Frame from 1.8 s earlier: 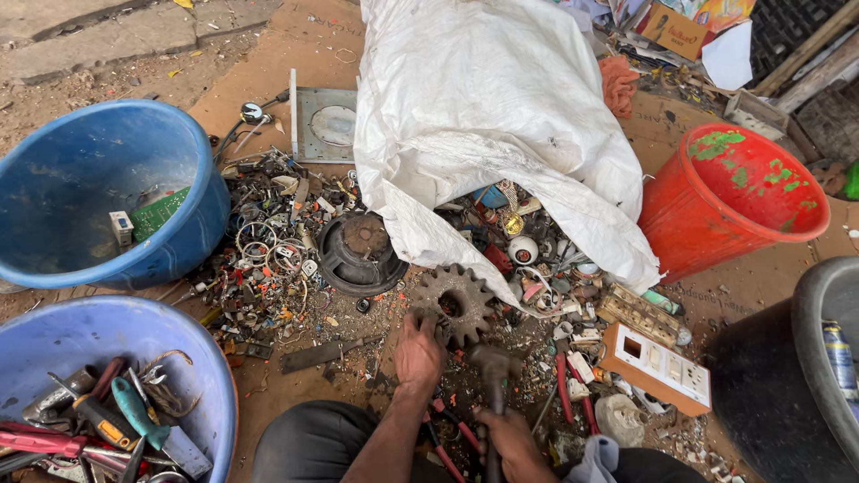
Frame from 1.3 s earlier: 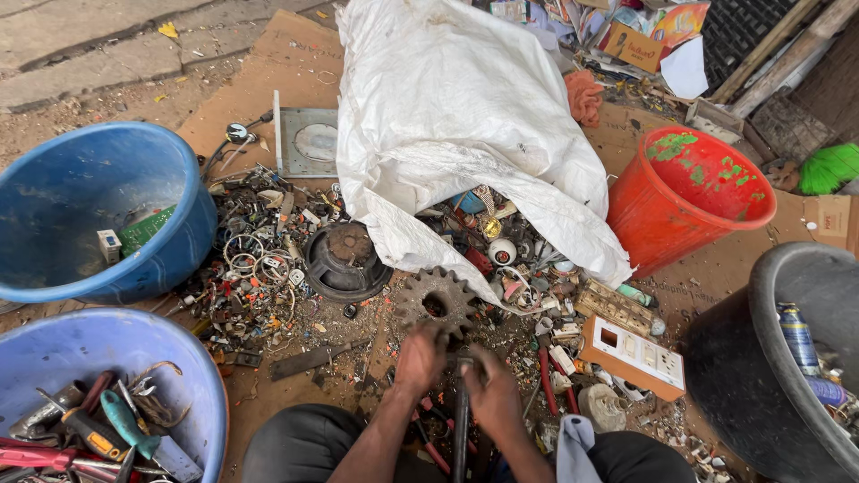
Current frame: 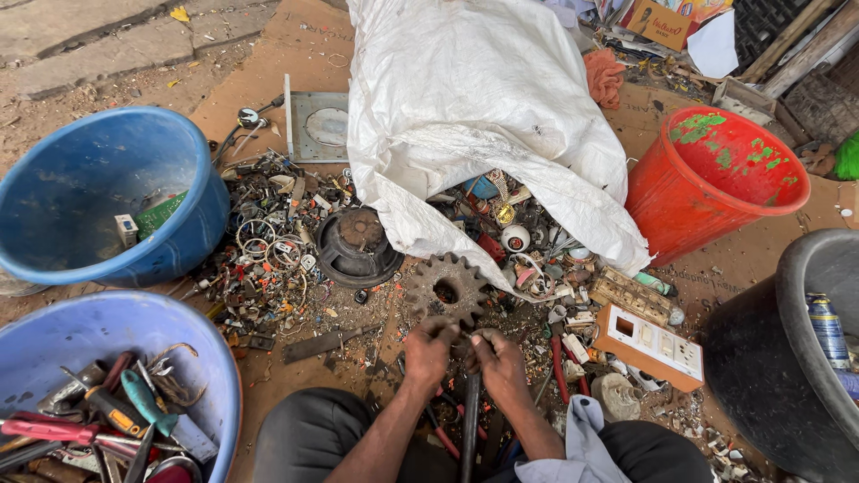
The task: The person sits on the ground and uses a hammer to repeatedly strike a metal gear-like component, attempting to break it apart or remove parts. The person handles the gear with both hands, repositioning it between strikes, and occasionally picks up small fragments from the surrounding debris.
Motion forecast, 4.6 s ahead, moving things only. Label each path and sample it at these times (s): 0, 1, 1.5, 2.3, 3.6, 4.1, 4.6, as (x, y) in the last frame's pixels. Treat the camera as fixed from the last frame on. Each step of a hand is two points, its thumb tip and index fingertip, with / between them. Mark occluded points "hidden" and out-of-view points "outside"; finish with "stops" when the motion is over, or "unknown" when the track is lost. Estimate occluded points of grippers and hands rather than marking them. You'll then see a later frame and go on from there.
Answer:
metal hammer: (472, 394) (472, 394) (472, 394) (472, 394) (472, 394) (472, 394) (475, 375)
red-handled pliers: (440, 416) (426, 384) (429, 381) (423, 375) (431, 372) (443, 386) (423, 403)
small dark metal scrap piece: (463, 337) (377, 345) (400, 334) (400, 326) (408, 330) (410, 326) (423, 297)
left hand: (452, 330)/(455, 325) (372, 329)/(379, 331) (391, 321)/(396, 321) (388, 318)/(399, 321) (403, 321)/(410, 322) (403, 325)/(412, 322) (424, 297)/(423, 292)
right hand: (474, 340)/(468, 342) (433, 410)/(445, 406) (417, 401)/(420, 400) (411, 393)/(416, 389) (422, 396)/(435, 393) (442, 403)/(439, 400) (462, 385)/(481, 376)

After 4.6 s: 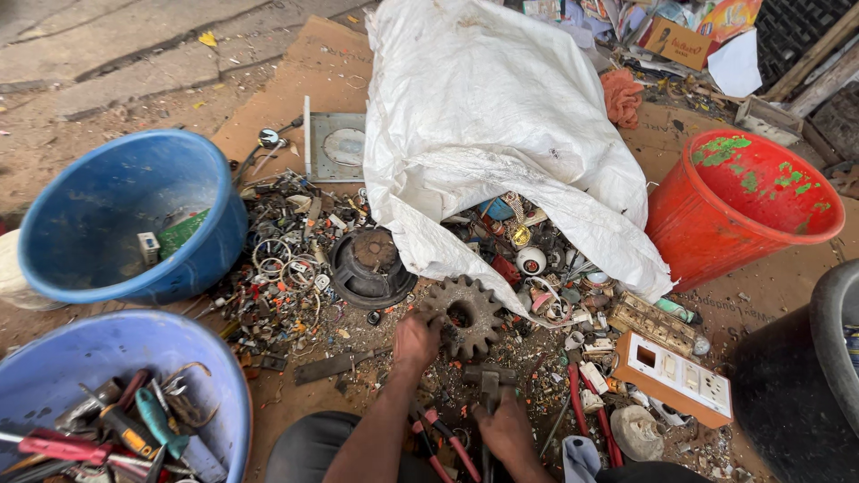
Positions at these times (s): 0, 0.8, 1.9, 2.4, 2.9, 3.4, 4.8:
metal hammer: (490, 402) (478, 338) (485, 328) (480, 334) (471, 341) (488, 333) (497, 353)
small dark metal scrap piece: (438, 318) hidden (427, 307) (433, 315) (417, 308) (432, 315) (467, 403)
left hand: (439, 317)/(438, 312) (383, 298)/(386, 298) (426, 307)/(434, 303) (432, 318)/(435, 312) (412, 303)/(416, 301) (428, 319)/(435, 312) (461, 395)/(477, 374)
right hand: (477, 410)/(497, 401) (463, 353)/(487, 321) (470, 340)/(494, 315) (467, 349)/(486, 325) (459, 353)/(481, 324) (472, 341)/(491, 309) (718, 414)/(717, 404)

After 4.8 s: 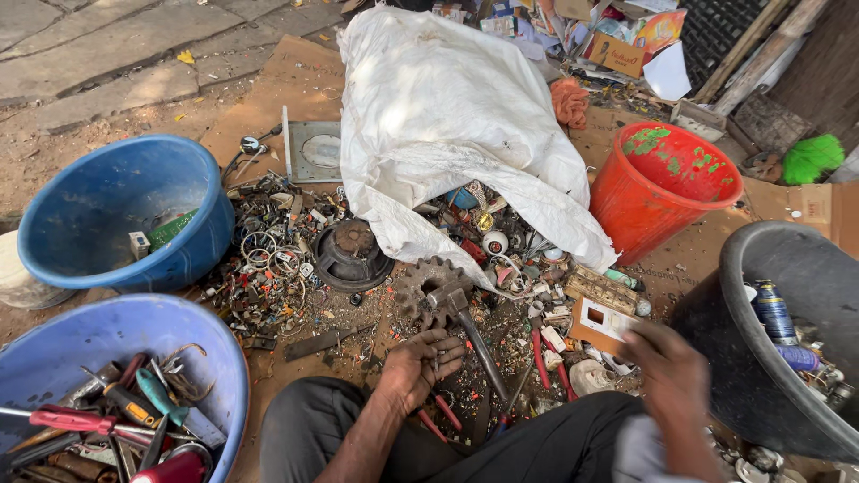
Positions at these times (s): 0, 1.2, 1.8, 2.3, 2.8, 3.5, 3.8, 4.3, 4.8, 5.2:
metal hammer: (475, 341) (475, 341) (475, 341) (475, 341) (475, 341) (475, 341) (475, 341) (455, 338) (440, 329) (451, 329)
small dark metal scrap piece: (438, 356) (438, 352) (437, 347) (444, 340) (414, 329) (443, 335) (413, 324) (401, 312) stops
left hand: (432, 348)/(445, 333) (432, 339)/(443, 338) (435, 336)/(443, 337) (438, 339)/(443, 343) (420, 332)/(419, 326) (439, 342)/(441, 339) (416, 321)/(418, 320) (404, 315)/(399, 313) stops
right hand: (632, 342)/(634, 337) (445, 358)/(446, 344) (457, 341)/(456, 338) (453, 339)/(446, 335) (461, 340)/(467, 321) (443, 346)/(453, 321) (451, 338)/(466, 321) (441, 343)/(440, 342) (440, 342)/(453, 320) (441, 333)/(453, 310)

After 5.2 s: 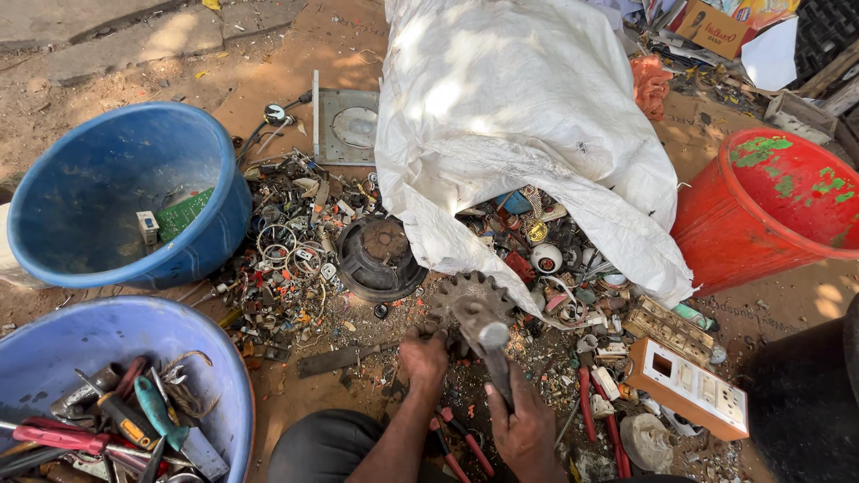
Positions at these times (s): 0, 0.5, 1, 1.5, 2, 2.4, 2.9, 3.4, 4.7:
metal hammer: (495, 362) (496, 341) (495, 338) (493, 340) (489, 351) (478, 334) (495, 336) stops
small dark metal scrap piece: (435, 333) (433, 329) (424, 329) (447, 324) stops
left hand: (443, 333)/(439, 330) (441, 328)/(440, 325) (425, 330)/(421, 325) (445, 325)/(444, 314) (445, 319)/(443, 313) (436, 328)/(437, 309) (439, 321)/(439, 312) stops

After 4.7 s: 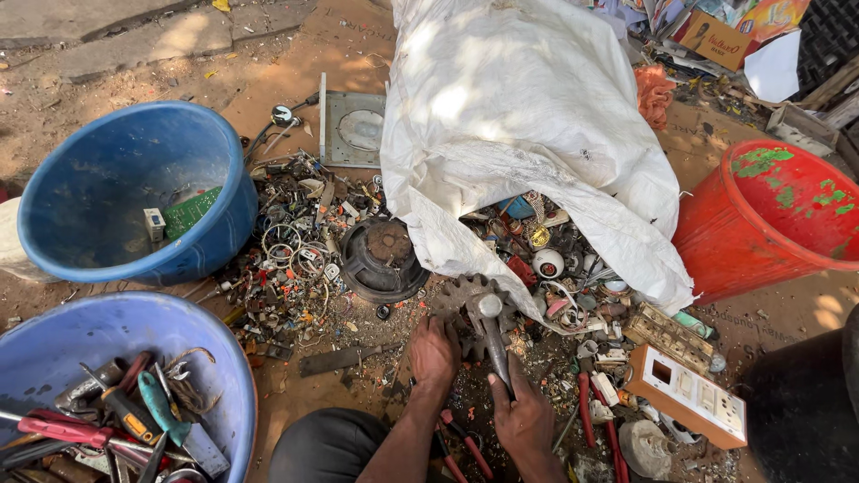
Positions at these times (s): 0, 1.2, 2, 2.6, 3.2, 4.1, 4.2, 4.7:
metal hammer: (494, 343) (487, 365) stops
small dark metal scrap piece: (450, 322) (493, 388) (456, 435) (432, 402) (424, 377) (461, 396) (471, 399) (427, 335)
left hand: (444, 323)/(439, 317) (494, 395)/(492, 389) (466, 438)/(468, 439) (422, 393)/(429, 382) (426, 384)/(433, 372) (460, 402)/(469, 378) (468, 403)/(480, 382) (433, 334)/(435, 327)
right hand: (493, 380)/(514, 355) (500, 388)/(496, 377) (496, 439)/(495, 415) (507, 417)/(498, 406) (496, 395)/(486, 387) outside outside (536, 408)/(542, 393)

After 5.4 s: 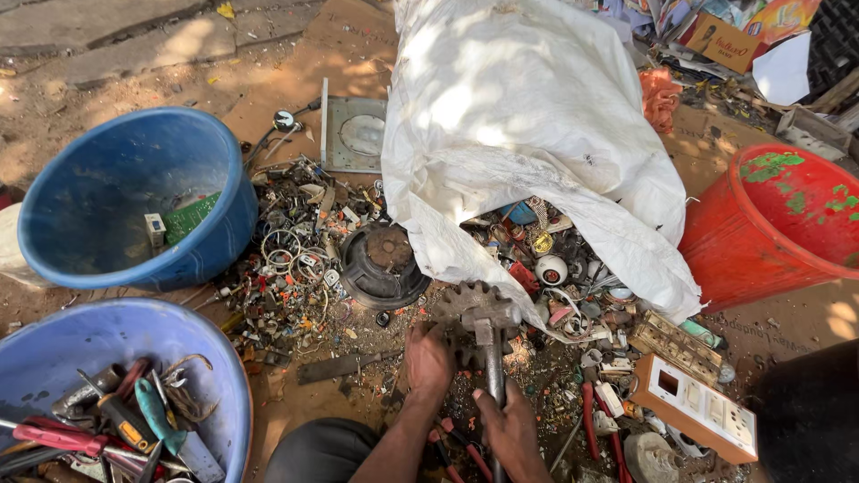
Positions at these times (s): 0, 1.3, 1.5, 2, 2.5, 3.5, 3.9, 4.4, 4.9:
metal hammer: (493, 362) (485, 353) (503, 352) (501, 349) (483, 358) (476, 354) (471, 357) (476, 351) (482, 348)
right hand: (478, 395)/(486, 393) (487, 392)/(498, 371) (494, 388)/(507, 370) (490, 389)/(502, 377) (481, 390)/(495, 369) (484, 392)/(496, 366) stops

